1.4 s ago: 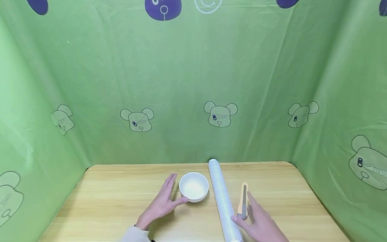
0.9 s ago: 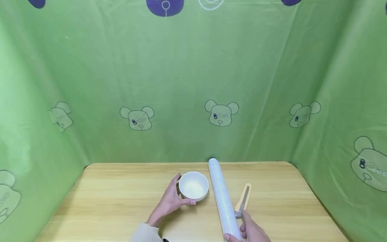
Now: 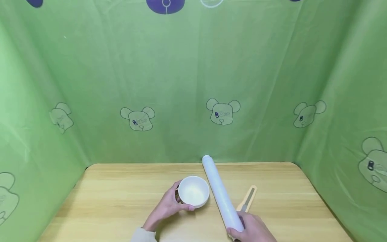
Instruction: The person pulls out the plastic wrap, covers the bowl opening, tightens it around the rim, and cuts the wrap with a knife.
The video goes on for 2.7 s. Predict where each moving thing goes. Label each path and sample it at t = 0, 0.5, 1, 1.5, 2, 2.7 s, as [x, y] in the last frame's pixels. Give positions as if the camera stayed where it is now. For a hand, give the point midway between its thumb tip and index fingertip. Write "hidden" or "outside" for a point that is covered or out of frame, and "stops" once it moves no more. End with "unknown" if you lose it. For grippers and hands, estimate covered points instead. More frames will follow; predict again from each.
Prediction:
white bowl: [193, 192] [194, 195] [196, 198] [199, 198] [201, 194] [201, 194]
roll of plastic wrap: [221, 194] [214, 191] [208, 183] [200, 178] [195, 175] [195, 174]
orange utility knife: [247, 200] [250, 194] [264, 190] [257, 191] [251, 192] hidden
left hand: [199, 192] [199, 195] [201, 198] [202, 196] [205, 192] [191, 168]
right hand: [237, 221] [243, 214] [243, 194] [236, 179] [232, 173] [227, 171]

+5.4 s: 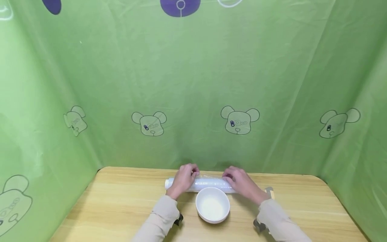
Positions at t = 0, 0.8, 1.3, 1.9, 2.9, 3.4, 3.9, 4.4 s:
left hand: [208, 173] [205, 175] [191, 179] [190, 176] [191, 164] [192, 159] [194, 152] [193, 147]
right hand: [232, 177] [239, 174] [239, 173] [243, 178] [243, 165] [245, 159] [248, 154] [249, 148]

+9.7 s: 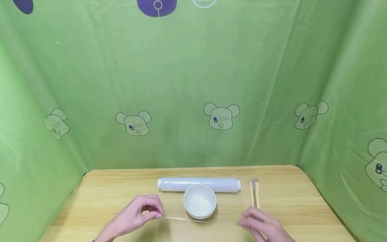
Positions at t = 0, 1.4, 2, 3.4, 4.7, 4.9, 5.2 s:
left hand: [172, 215] [176, 229] [179, 224] [192, 205] [195, 199] stops
right hand: [250, 222] [241, 240] [239, 232] [226, 207] [223, 201] stops

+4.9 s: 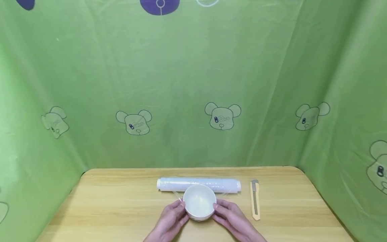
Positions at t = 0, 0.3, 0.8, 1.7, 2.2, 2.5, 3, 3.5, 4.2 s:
white bowl: [200, 202] [200, 202] [200, 202] [199, 202] [191, 200] [188, 200] [187, 198] stops
roll of plastic wrap: [199, 184] [199, 184] [199, 184] [198, 184] [205, 189] [208, 196] [209, 202] [210, 202] [210, 199]
left hand: [195, 199] [196, 199] [199, 205] [197, 202] [187, 193] [184, 190] [187, 184] [189, 181] [192, 196]
right hand: [223, 202] [224, 200] [237, 193] [225, 177] [229, 189] [228, 196] [227, 204] [225, 200] [218, 194]

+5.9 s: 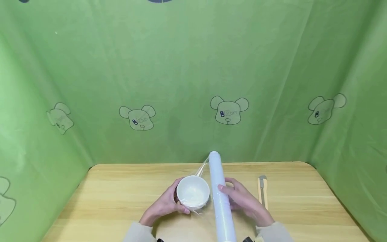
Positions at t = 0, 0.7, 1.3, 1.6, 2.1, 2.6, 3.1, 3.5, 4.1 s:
roll of plastic wrap: [220, 195] [223, 194] [226, 195] [228, 196] stops
right hand: [230, 183] [232, 181] [235, 183] [236, 186] [236, 187] [236, 187] [237, 184] [260, 174] [271, 186]

